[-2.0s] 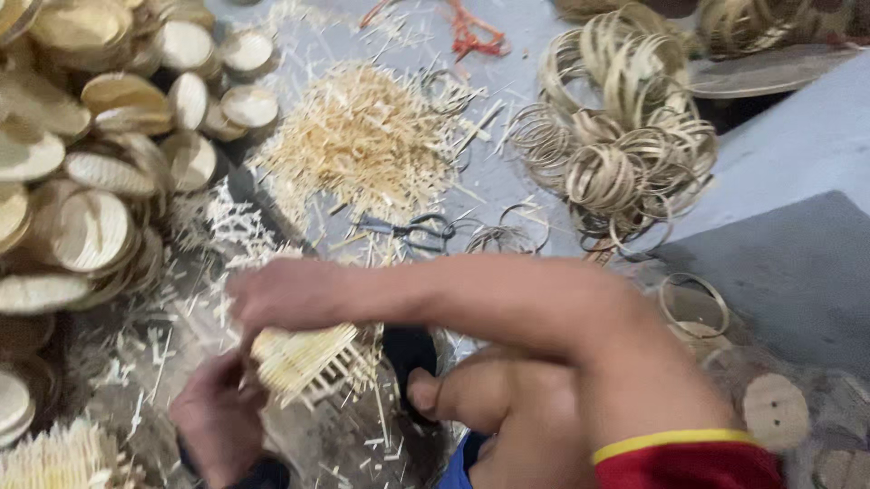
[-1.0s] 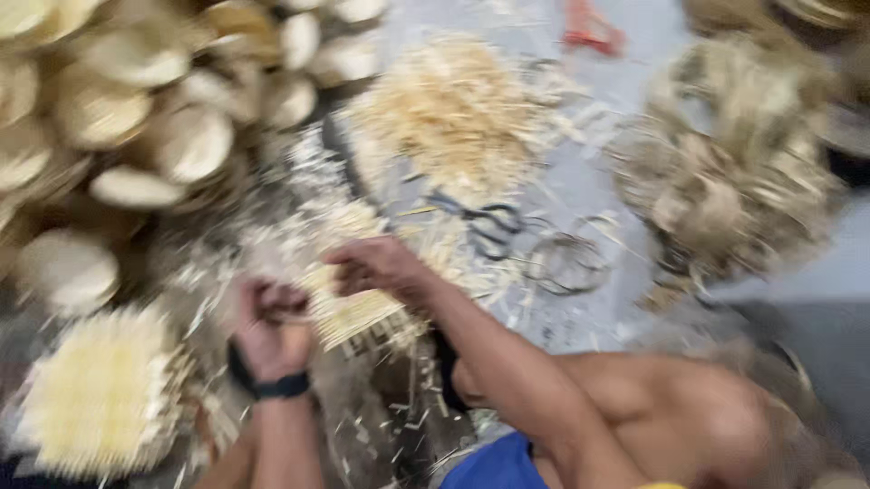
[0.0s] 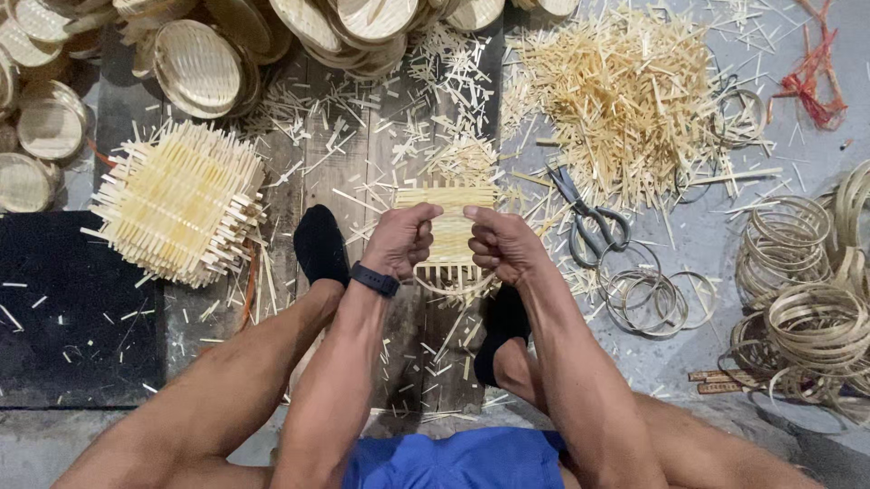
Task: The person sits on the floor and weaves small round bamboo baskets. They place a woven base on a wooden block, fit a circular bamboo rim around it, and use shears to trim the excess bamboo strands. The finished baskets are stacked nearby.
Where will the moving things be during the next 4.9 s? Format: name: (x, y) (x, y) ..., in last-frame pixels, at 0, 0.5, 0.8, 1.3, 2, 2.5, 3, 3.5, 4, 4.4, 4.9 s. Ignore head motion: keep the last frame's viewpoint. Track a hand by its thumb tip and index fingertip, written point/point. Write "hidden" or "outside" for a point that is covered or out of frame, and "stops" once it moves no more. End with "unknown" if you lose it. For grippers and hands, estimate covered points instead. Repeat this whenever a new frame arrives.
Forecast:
round wooden block with handle: hidden hidden hidden hidden hidden hidden hidden hidden hidden (458, 216) (448, 250)
woven bamboo base: (447, 234) (447, 234) (447, 234) (447, 234) (447, 234) (447, 234) (457, 235) (452, 244) (455, 242) (475, 217) (458, 250)
thin bamboo rim ring: (451, 255) (453, 231) (455, 228) (444, 241) (444, 240) (440, 243) (451, 238) (448, 245) (453, 244) (462, 217) (448, 250)
dark thin bamboo ring: (628, 273) (628, 273) (628, 273) (628, 273) (628, 273) (628, 273) (628, 273) (628, 273) (604, 263) (591, 257) (579, 251)
left hand: (437, 206)/(422, 222) (409, 194)/(426, 210) (415, 221)/(408, 212) (411, 235)/(407, 230) (410, 237)/(405, 229) (409, 240)/(404, 232) (451, 210)/(450, 202) (456, 208)/(446, 215) (449, 213)/(442, 214) (464, 230)/(465, 220) (442, 270)/(458, 233)
right hand: (470, 210)/(491, 224) (497, 206)/(479, 208) (487, 222)/(491, 217) (475, 234)/(481, 226) (474, 239)/(480, 232) (471, 241)/(475, 236) (449, 265)/(444, 282) (451, 267)/(447, 282) (480, 225)/(481, 230) (624, 201)/(637, 202) (569, 265)/(582, 247)

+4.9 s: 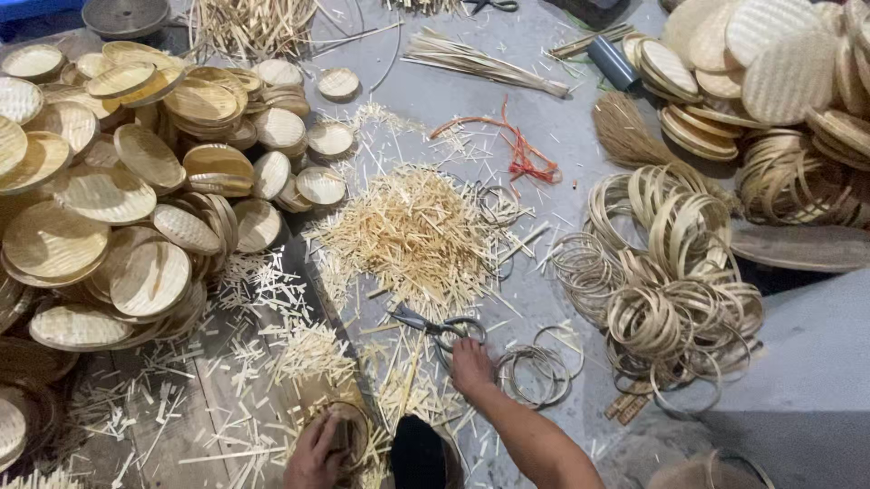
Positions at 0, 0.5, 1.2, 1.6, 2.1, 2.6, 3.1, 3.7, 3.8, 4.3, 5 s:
large metal shears: (438, 331) (438, 331) (442, 341) (431, 393) (386, 398) (382, 382) (382, 377) (368, 378) stops
round wooden block with handle: (340, 431) (332, 412) (328, 404) (325, 400) (320, 404) (319, 404) (312, 406) (317, 402) (319, 403) (311, 403) (309, 407)
woven bamboo base: (343, 429) (335, 412) (331, 405) (329, 400) (321, 404) (320, 403) (313, 406) (317, 402) (319, 403) (311, 404) (309, 408)
thin bamboo rim ring: (340, 431) (332, 412) (328, 404) (325, 400) (320, 404) (319, 404) (312, 406) (317, 402) (319, 403) (311, 403) (309, 407)
dark thin bamboo ring: (464, 345) (516, 292) (494, 257) stops
left hand: (344, 454)/(340, 408) (338, 427)/(327, 390) (332, 417)/(318, 386) (338, 407)/(314, 386) (336, 411)/(306, 399) (331, 416)/(308, 394) (325, 424)/(305, 388) (327, 425)/(321, 396) (321, 429)/(323, 393) (326, 421)/(306, 390) (323, 421)/(321, 396)
right hand: (455, 369)/(456, 346) (501, 326)/(493, 325) (461, 380)/(471, 350) (446, 415)/(454, 398) (394, 410)/(412, 392) (401, 388)/(413, 372) (393, 381)/(408, 366) (384, 391)/(397, 362) (382, 389)/(396, 365) (388, 376)/(400, 364) (383, 385)/(400, 357)

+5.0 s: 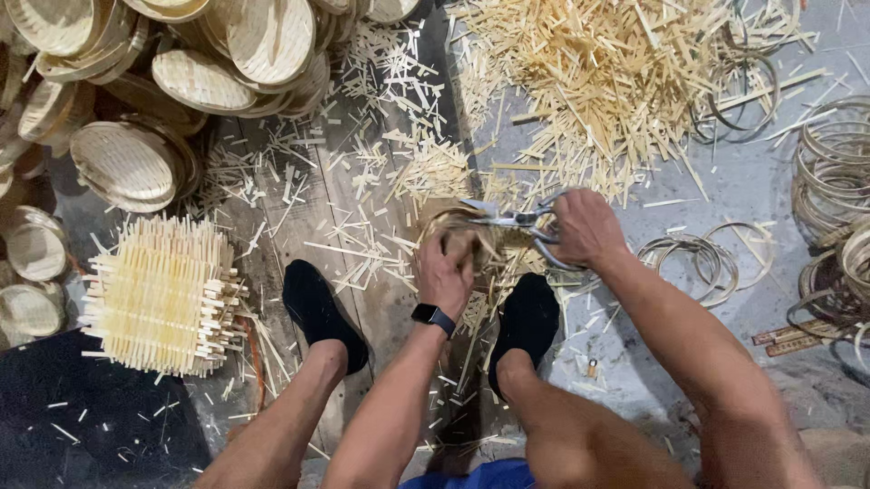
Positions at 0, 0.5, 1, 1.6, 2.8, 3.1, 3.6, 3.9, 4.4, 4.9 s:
large metal shears: (523, 221) (512, 225) (506, 226) (648, 295) (598, 188) stops
round wooden block with handle: (455, 239) (454, 242) (453, 247) (452, 238) (465, 258) (466, 260) (466, 262) (467, 259) (467, 266) (509, 281)
woven bamboo base: (455, 239) (454, 242) (453, 247) (452, 238) (465, 258) (468, 260) (466, 262) (467, 259) (456, 259) (402, 217)
thin bamboo rim ring: (455, 239) (454, 242) (453, 247) (452, 238) (466, 257) (469, 259) (466, 262) (467, 259) (458, 261) (402, 217)
left hand: (467, 256)/(470, 232) (449, 264)/(469, 233) (462, 267)/(474, 236) (473, 253)/(447, 221) (436, 243)/(432, 243) (439, 246)/(433, 243) (442, 277)/(447, 278) (448, 272)/(453, 273) (441, 256)/(444, 247) (375, 174)/(379, 195)
right hand: (536, 238)/(565, 212) (529, 238)/(559, 220) (518, 239)/(551, 223) (639, 310)/(649, 299) (519, 211)/(525, 207) (492, 238)/(496, 239) (498, 266)/(499, 269) (495, 262)/(500, 266) (464, 267)/(477, 263) (528, 272)/(517, 276)

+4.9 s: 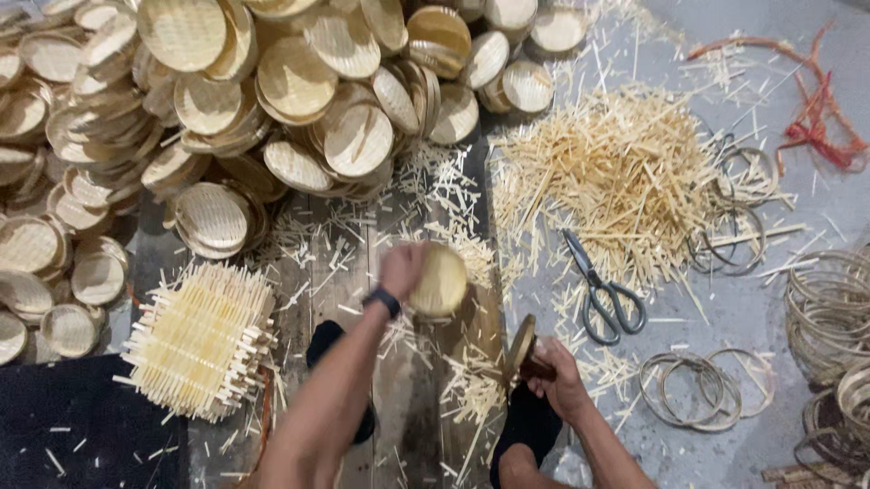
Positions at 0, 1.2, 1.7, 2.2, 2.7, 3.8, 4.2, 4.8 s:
round wooden block with handle: (525, 355) (475, 332) (480, 330) hidden hidden hidden hidden hidden
woven bamboo base: (201, 341) (212, 343) (205, 347) (461, 335) (476, 340) (497, 337) stops
thin bamboo rim ring: hidden hidden hidden hidden hidden (715, 396) (767, 395) (539, 430)
left hand: (422, 240)/(420, 258) (297, 318)/(258, 303) (230, 345)/(226, 354) (492, 390)/(492, 371) (446, 343)/(437, 336) (403, 319)/(387, 308) (422, 302)/(411, 290) (471, 329)/(496, 367)
right hand: (543, 348)/(532, 351) (495, 340)/(489, 338) (513, 342)/(504, 358) (510, 342)/(508, 336) (509, 349)/(511, 344) (721, 373)/(736, 360) (753, 348)/(753, 344) (509, 381)/(514, 374)

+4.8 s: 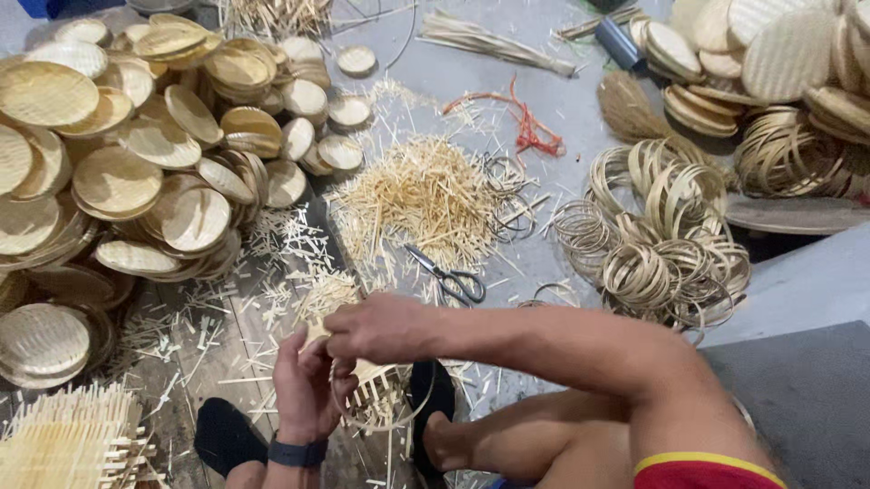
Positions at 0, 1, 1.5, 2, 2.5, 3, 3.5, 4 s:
thin bamboo rim ring: (382, 380) (335, 332) (337, 357) (335, 339) (345, 357) stops
left hand: (300, 328)/(331, 349) (271, 326)/(282, 332) (296, 325)/(291, 348) (291, 347)/(289, 346) (313, 368)/(306, 364) (314, 367)/(305, 364) (315, 371)/(308, 364) (312, 356)/(308, 361)
right hand: (345, 354)/(347, 348) (359, 279)/(350, 303) (335, 300)/(358, 312) (363, 320)/(366, 314) (370, 338)/(374, 331) (368, 337)/(372, 331) (371, 341)/(373, 336) (374, 342)/(375, 337)

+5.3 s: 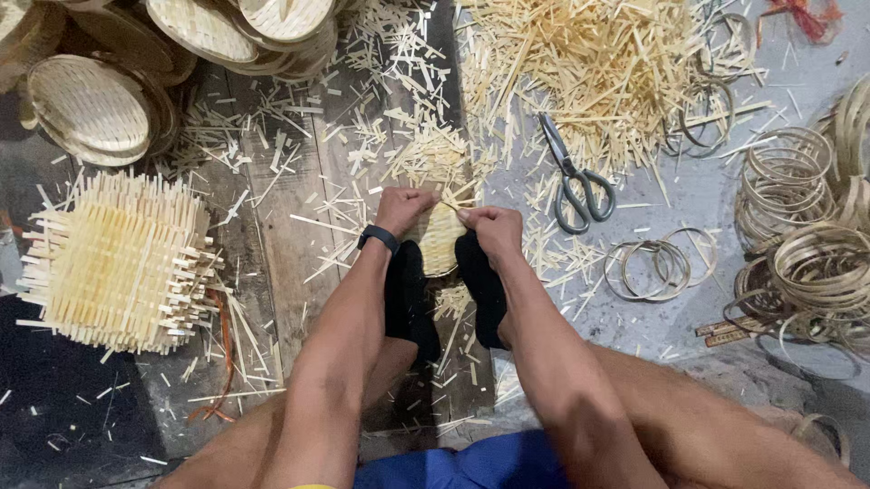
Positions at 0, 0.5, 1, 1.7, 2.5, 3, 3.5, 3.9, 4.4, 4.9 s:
large metal shears: (574, 177) (574, 177) (569, 172) (552, 223) (542, 207) (542, 207) (542, 207) (542, 207) (541, 202) (536, 237)
round wooden block with handle: hidden (433, 187) (445, 231) (441, 207) (451, 221) (449, 229) (445, 225) (441, 223) (456, 215) (446, 206)
woven bamboo base: (440, 236) (457, 192) (474, 233) (460, 192) (457, 211) (457, 219) (461, 216) (459, 214) (481, 201) (469, 191)
thin bamboo rim ring: (440, 238) (437, 182) (445, 231) (441, 207) (447, 221) (449, 229) (445, 224) (441, 221) (455, 215) (446, 208)
left hand: (435, 196)/(430, 202) (433, 199)/(424, 170) (444, 260)/(444, 219) (443, 222)/(434, 189) (449, 237)/(450, 201) (420, 232)/(393, 230) (423, 224)/(398, 233) (416, 221)/(396, 224) (475, 239)/(438, 199) (459, 226)/(449, 197)
right hand: (461, 214)/(465, 219) (682, 120)/(698, 120) (571, 213)/(588, 192) (556, 248)/(571, 244) (464, 219)/(465, 216) (523, 221)/(527, 208) (476, 219)/(480, 215) (467, 217)/(477, 216) (543, 230)/(567, 209) (541, 254)/(560, 245)

